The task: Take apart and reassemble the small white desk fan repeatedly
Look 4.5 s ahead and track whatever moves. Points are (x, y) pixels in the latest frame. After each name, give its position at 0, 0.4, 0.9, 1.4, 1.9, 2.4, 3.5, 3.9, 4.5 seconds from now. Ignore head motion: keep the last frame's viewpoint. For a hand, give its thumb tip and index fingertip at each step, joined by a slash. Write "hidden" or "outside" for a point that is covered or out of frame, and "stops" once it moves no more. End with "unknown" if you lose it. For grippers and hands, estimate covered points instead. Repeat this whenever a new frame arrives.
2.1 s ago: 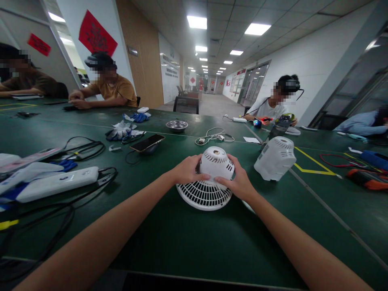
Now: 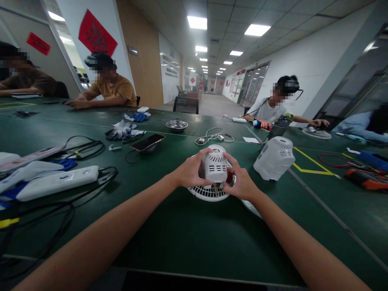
white fan grille with motor: (210, 185) (210, 185) (210, 185) (210, 178) (209, 177) (214, 161) (202, 160) stops
white vented motor cover: (215, 164) (215, 164) (215, 166) (220, 163) (221, 162) (222, 164) (244, 165) stops
stack of white motor covers: (275, 158) (275, 158) (275, 158) (275, 158) (275, 158) (275, 158) (275, 158) (273, 155) (252, 147)
left hand: (212, 184)/(212, 151) (208, 187)/(212, 150) (208, 189)/(211, 151) (200, 162)/(200, 147) (192, 153)/(195, 154) (198, 154)/(198, 154) (192, 154)/(189, 155) stops
right hand: (225, 183)/(223, 154) (224, 184)/(222, 154) (222, 185)/(221, 155) (233, 174)/(230, 153) (222, 179)/(232, 150) (232, 164)/(220, 166) (255, 159)/(264, 146) (262, 163)/(282, 157) (245, 156)/(262, 151)

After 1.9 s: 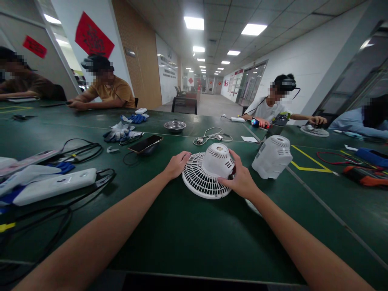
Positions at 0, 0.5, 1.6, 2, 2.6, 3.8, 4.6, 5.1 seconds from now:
white fan grille with motor: (207, 177) (211, 161) (200, 160) stops
white vented motor cover: (218, 162) (219, 164) (241, 164) (241, 164) (241, 164) hidden hidden hidden
stack of white motor covers: (272, 157) (272, 157) (272, 157) (270, 154) (249, 146) (272, 151) (270, 156) (270, 156)
left hand: (189, 153)/(192, 155) (195, 154)/(196, 154) (189, 155)/(187, 155) (189, 155)/(187, 155) (189, 154)/(187, 155) (188, 155)/(187, 155) (189, 155)/(187, 154) (188, 156)/(183, 150)
right hand: (220, 179)/(230, 149) (230, 163)/(218, 165) (252, 158)/(261, 145) (260, 162)/(280, 156) (243, 155)/(259, 150) (271, 152)/(291, 145) (233, 165)/(243, 159) (236, 162)/(240, 155)

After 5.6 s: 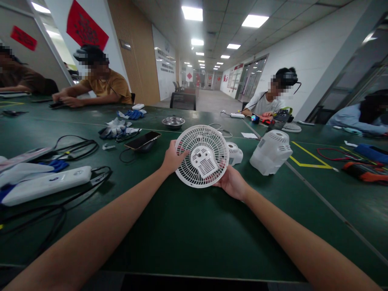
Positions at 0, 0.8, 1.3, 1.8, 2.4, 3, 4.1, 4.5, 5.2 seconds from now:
white fan grille with motor: (202, 157) (211, 158) (200, 173) (201, 175) (201, 175) (202, 175) (202, 178) (202, 178) (204, 182)
white vented motor cover with label: (235, 154) (235, 154) (235, 154) (228, 153) (228, 154) (232, 154) (234, 146) (212, 160) (215, 159)
left hand: (189, 151)/(182, 142) (181, 142)/(189, 153) (186, 149)/(190, 155) (188, 152)/(189, 157) (189, 152)/(190, 158) (190, 152)/(190, 157) (188, 145)/(191, 145) (200, 156)/(205, 147) (207, 171)/(206, 155)
right hand: (219, 161)/(212, 166) (229, 158)/(229, 155) (213, 178)/(219, 160) (231, 160)/(235, 145) (231, 161)/(234, 146) (231, 160)/(234, 152) (240, 150)/(247, 142) (213, 174)/(221, 148) (216, 171)/(222, 144)

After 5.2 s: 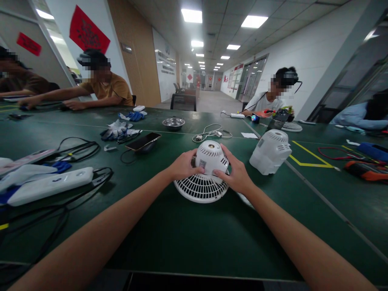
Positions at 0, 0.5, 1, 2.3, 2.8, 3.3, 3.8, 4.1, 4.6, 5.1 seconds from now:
white fan grille with motor: (201, 182) (200, 185) (200, 184) (204, 183) (205, 178) (205, 174) stops
left hand: (206, 171)/(205, 155) (206, 173)/(206, 153) (203, 175)/(205, 151) (205, 184)/(206, 146) (203, 167)/(199, 140) (190, 154)/(192, 152) stops
right hand: (215, 171)/(221, 144) (212, 173)/(219, 145) (212, 174)/(219, 145) (220, 181)/(217, 152) (222, 173)/(224, 146) (218, 175)/(226, 146) stops

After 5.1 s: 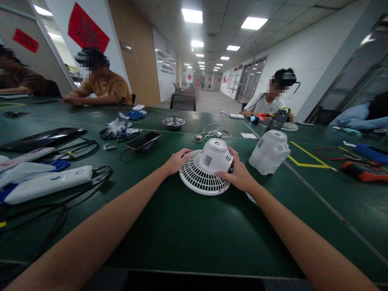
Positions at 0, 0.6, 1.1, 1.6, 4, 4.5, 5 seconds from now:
white fan grille with motor: (205, 174) (205, 174) (205, 173) (202, 172) (213, 158) stops
white vented motor cover with label: (216, 157) (216, 157) (217, 157) (218, 160) hidden hidden (245, 150)
left hand: (191, 153)/(192, 151) (191, 154)/(192, 152) (191, 153)/(192, 151) (190, 150)/(192, 151) (197, 149)/(197, 152) stops

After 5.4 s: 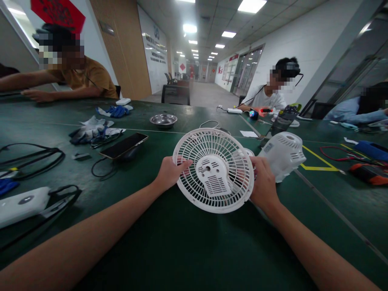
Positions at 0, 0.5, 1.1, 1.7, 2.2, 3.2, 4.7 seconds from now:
white fan grille with motor: (213, 170) (212, 177) (202, 180) (195, 174) stops
white vented motor cover with label: (249, 156) (245, 164) (245, 164) (245, 164) (245, 164) hidden hidden
stack of white motor covers: (282, 157) (282, 157) (282, 157) (276, 153) (278, 149) (285, 147) (289, 148)
left hand: (192, 161)/(190, 163) (191, 160)/(191, 161) (184, 156)/(191, 160) (179, 156)/(185, 156) stops
right hand: (236, 171)/(240, 159) (235, 180)/(229, 171) (217, 183)/(226, 167) (267, 161)/(292, 152) (264, 162)/(290, 155) (270, 158)/(297, 152) (280, 157)/(319, 143)

